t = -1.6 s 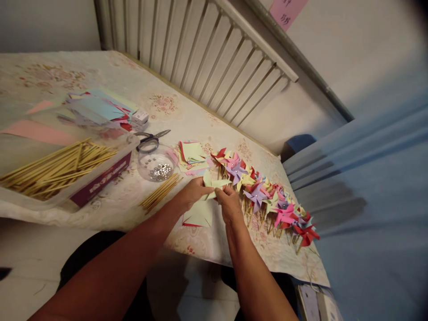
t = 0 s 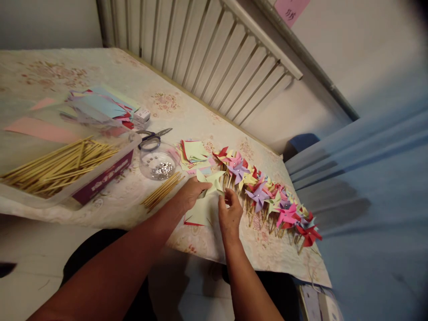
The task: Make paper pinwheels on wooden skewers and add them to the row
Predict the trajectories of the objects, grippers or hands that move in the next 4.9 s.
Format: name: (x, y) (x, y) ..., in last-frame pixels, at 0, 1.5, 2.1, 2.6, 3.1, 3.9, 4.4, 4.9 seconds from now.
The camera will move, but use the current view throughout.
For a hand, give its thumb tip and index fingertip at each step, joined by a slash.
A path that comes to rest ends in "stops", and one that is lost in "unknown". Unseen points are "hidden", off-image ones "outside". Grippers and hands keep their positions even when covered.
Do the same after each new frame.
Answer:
right hand: (222, 196)/(224, 189) (212, 194)/(206, 203) (215, 192)/(207, 203) (214, 195)/(209, 202) (232, 220)/(228, 220) stops

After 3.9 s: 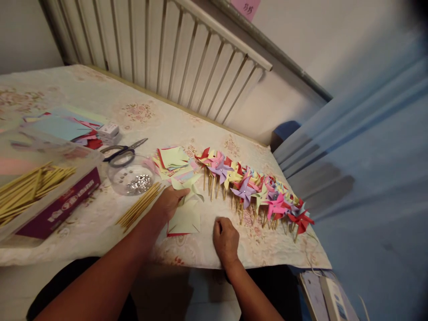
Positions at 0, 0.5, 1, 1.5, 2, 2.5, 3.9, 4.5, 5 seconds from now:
left hand: (191, 190)/(190, 185) (194, 195)/(194, 190) (194, 195)/(196, 189) (194, 195)/(195, 188) (191, 193)/(193, 186) (190, 189)/(191, 183) (192, 190)/(193, 184) (194, 191)/(195, 184) (196, 196)/(200, 188)
right hand: (219, 223)/(215, 222) (219, 223)/(215, 223) (218, 223)/(215, 223) (217, 223)/(215, 223) (216, 223)/(215, 224) (218, 223)/(215, 223) (218, 223)/(215, 223) (219, 212)/(217, 216) (199, 196)/(200, 197)

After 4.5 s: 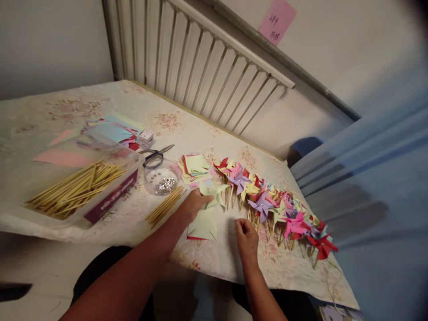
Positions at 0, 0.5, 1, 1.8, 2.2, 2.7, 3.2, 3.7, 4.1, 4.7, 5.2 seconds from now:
pale green paper pinwheel: (213, 195) (216, 199) (218, 200) (219, 203) (219, 202) (220, 204) (221, 203) (222, 203) (225, 201) (226, 200) (221, 201)
left hand: (217, 198)/(216, 191) (219, 202)/(221, 195) (221, 205)/(222, 199) (219, 207)/(222, 203) (219, 207)/(220, 204) (219, 209)/(222, 206) (221, 209)/(222, 206) (221, 209)/(222, 207) (222, 206)/(223, 200) (218, 199)/(217, 196) (222, 207)/(223, 200)
right hand: (237, 221)/(235, 225) (220, 202)/(221, 204) (221, 204)/(222, 208) (220, 206)/(219, 207) (219, 206)/(218, 207) (220, 207)/(220, 210) (221, 206)/(222, 211) (221, 207)/(222, 209) (230, 204)/(228, 205) (233, 204)/(230, 205) (221, 205)/(221, 207)

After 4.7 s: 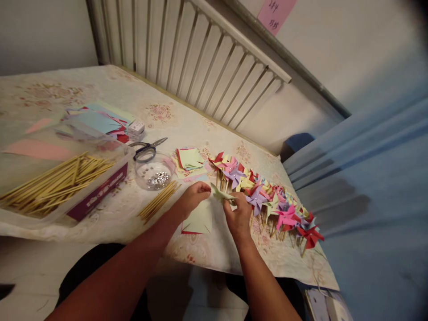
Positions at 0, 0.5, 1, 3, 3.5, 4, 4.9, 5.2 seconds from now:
pale green paper pinwheel: (221, 194) (216, 196) (211, 194) hidden hidden (212, 196) (217, 201) (221, 217)
wooden skewer: hidden hidden hidden hidden hidden (193, 231) (239, 220) (251, 233)
right hand: (228, 199)/(225, 200) (216, 200)/(216, 202) (227, 194)/(228, 192) (160, 205)/(159, 207) (156, 208)/(155, 210) (197, 232)/(191, 238) (239, 220)/(237, 218) (252, 235)/(247, 232)

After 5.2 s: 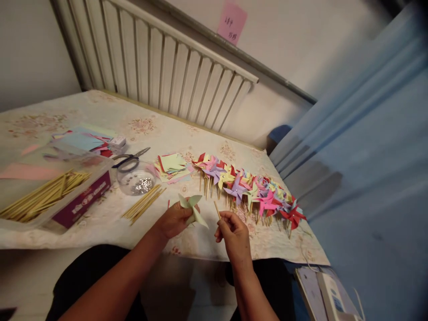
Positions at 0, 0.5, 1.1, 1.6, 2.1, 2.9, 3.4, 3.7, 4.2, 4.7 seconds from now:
pale green paper pinwheel: (193, 207) (215, 247) (218, 274) (224, 280) (226, 282) (226, 276) (228, 274) stops
wooden skewer: (219, 217) (235, 245) (234, 273) (234, 282) (237, 286) (234, 277) stops
left hand: (194, 210)/(193, 211) (220, 235)/(207, 241) (229, 267)/(210, 263) (230, 273)/(215, 272) (233, 276)/(216, 272) (231, 269)/(217, 269) (234, 267)/(217, 266) (236, 271)/(218, 267) stops
right hand: (219, 218)/(218, 217) (235, 245)/(230, 238) (237, 290)/(228, 270) (241, 306)/(228, 279) (241, 304)/(230, 283) (237, 291)/(228, 277) (237, 292)/(227, 279) stops

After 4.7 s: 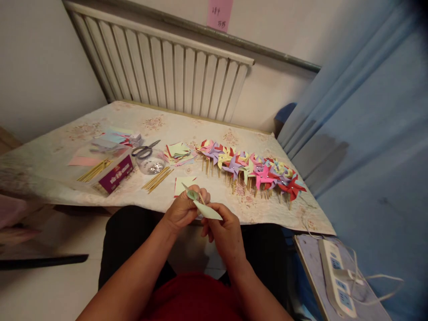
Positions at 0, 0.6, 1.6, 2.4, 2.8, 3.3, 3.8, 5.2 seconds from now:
pale green paper pinwheel: (200, 203) (202, 204) (203, 203) (204, 203) (204, 204) (203, 203) (204, 202) (199, 187)
left hand: (202, 202)/(196, 202) (203, 202)/(196, 202) (204, 202)/(198, 201) (203, 203)/(198, 202) (203, 202)/(198, 202) (205, 202)/(198, 200) (206, 200)/(201, 197) (202, 187)/(199, 185)
right hand: (207, 215)/(202, 211) (207, 213)/(203, 209) (209, 211)/(204, 207) (209, 212)/(204, 207) (208, 212)/(204, 208) (208, 213)/(203, 209) (209, 215)/(204, 210) (212, 211)/(210, 214)

